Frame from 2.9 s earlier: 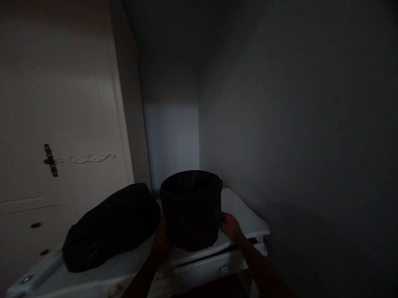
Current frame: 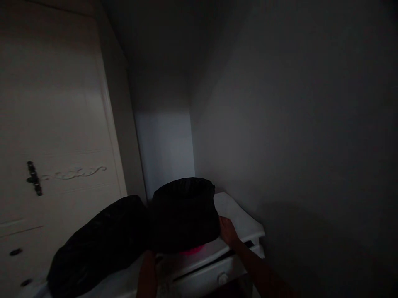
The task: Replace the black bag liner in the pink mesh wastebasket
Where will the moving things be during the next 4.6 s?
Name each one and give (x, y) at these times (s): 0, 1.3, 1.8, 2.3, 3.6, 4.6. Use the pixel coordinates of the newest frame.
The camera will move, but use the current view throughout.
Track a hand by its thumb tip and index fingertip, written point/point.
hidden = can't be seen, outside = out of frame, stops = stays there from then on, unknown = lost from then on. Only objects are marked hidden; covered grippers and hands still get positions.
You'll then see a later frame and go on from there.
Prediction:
black plastic bin bag: (185, 215) (185, 193) (187, 190) (189, 186) (182, 178) (188, 182)
right hand: (215, 220)/(212, 218) (213, 192)/(211, 187) (211, 176)/(208, 179) unknown

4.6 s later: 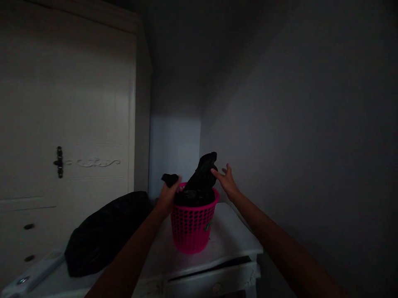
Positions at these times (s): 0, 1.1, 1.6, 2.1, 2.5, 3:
black plastic bin bag: (196, 185) hidden (188, 192) stops

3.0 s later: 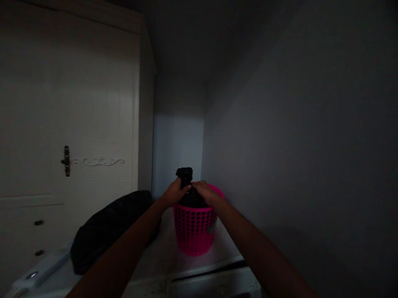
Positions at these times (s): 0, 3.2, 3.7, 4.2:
black plastic bin bag: (192, 195) (235, 209) (229, 222) (229, 222)
pink mesh wastebasket: (195, 225) (186, 214) stops
left hand: (192, 187)/(188, 182) (186, 236)/(169, 216) unknown
right hand: (188, 184)/(188, 188) (239, 208)/(241, 199) (213, 235)/(208, 229) (216, 232)/(213, 232)

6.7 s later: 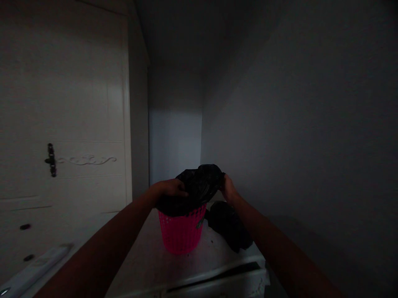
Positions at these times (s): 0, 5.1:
black plastic bin bag: (192, 190) (183, 220)
left hand: (185, 194)/(182, 192) (193, 215)/(189, 207)

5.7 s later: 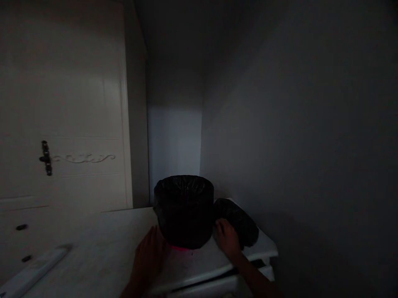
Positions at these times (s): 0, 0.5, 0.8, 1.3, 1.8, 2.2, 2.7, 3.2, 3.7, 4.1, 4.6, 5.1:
left hand: (160, 239)/(158, 226) (167, 242)/(167, 239) (166, 241)/(166, 240) stops
right hand: (218, 220)/(214, 222) (216, 229)/(214, 230) stops

